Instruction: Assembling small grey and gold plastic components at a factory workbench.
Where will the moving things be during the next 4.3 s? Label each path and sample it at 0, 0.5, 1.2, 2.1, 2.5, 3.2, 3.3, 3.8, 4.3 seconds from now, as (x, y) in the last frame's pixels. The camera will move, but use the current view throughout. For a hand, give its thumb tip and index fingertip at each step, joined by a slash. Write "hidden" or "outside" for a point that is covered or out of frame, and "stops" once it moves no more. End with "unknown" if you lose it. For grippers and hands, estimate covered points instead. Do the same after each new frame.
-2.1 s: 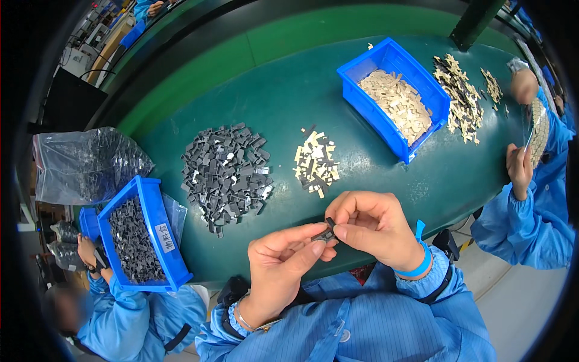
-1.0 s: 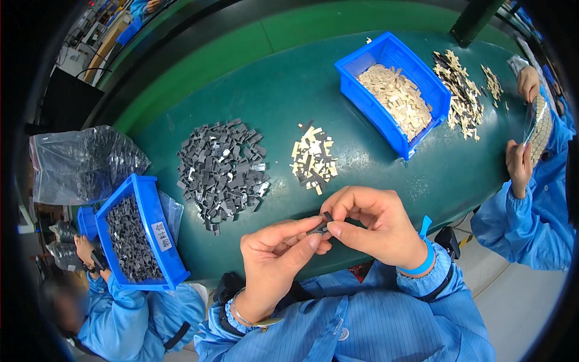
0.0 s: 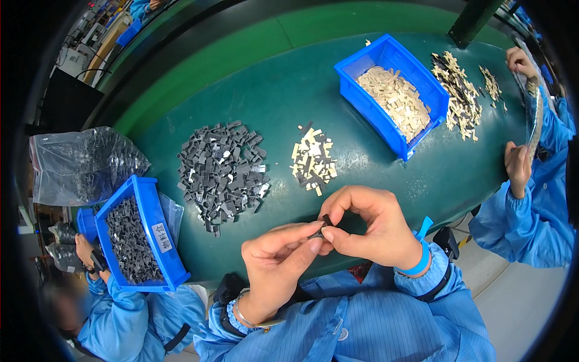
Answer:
small grey plastic part: (318, 233) (328, 243) (332, 250) (114, 270) hidden hidden hidden hidden hidden
small black adhesive pad: (327, 221) (333, 240) (336, 249) (114, 268) hidden hidden hidden hidden hidden
left hand: (316, 244)/(320, 221) (319, 252)/(326, 227) (333, 261)/(337, 230) (128, 276)/(112, 263) (186, 247)/(171, 228) (287, 215)/(286, 194) (296, 211)/(293, 191) (314, 208)/(310, 192) (320, 235)/(313, 212)
right hand: (327, 233)/(335, 225) (344, 240)/(341, 238) (342, 241)/(343, 249) (340, 196)/(337, 187) (331, 188)/(326, 178) (323, 197)/(319, 184) (324, 195)/(320, 184) (333, 194)/(327, 185) (349, 201)/(336, 187)

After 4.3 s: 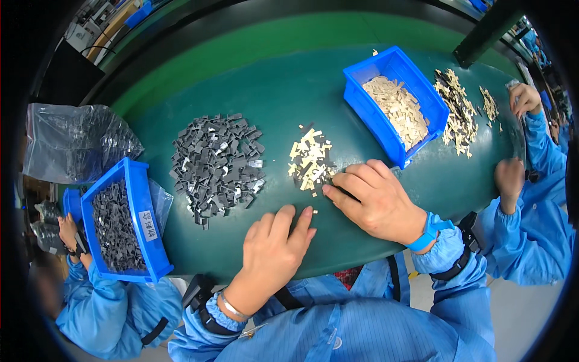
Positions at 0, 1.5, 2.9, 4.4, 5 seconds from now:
left hand: (312, 235)/(308, 212) (311, 256)/(323, 246) (274, 229)/(287, 226) (268, 213)/(270, 207) (283, 211)/(287, 211)
right hand: (345, 203)/(334, 188) (326, 245)/(324, 237) (385, 123)/(392, 113) (301, 222)/(305, 216) (301, 220)/(305, 211)

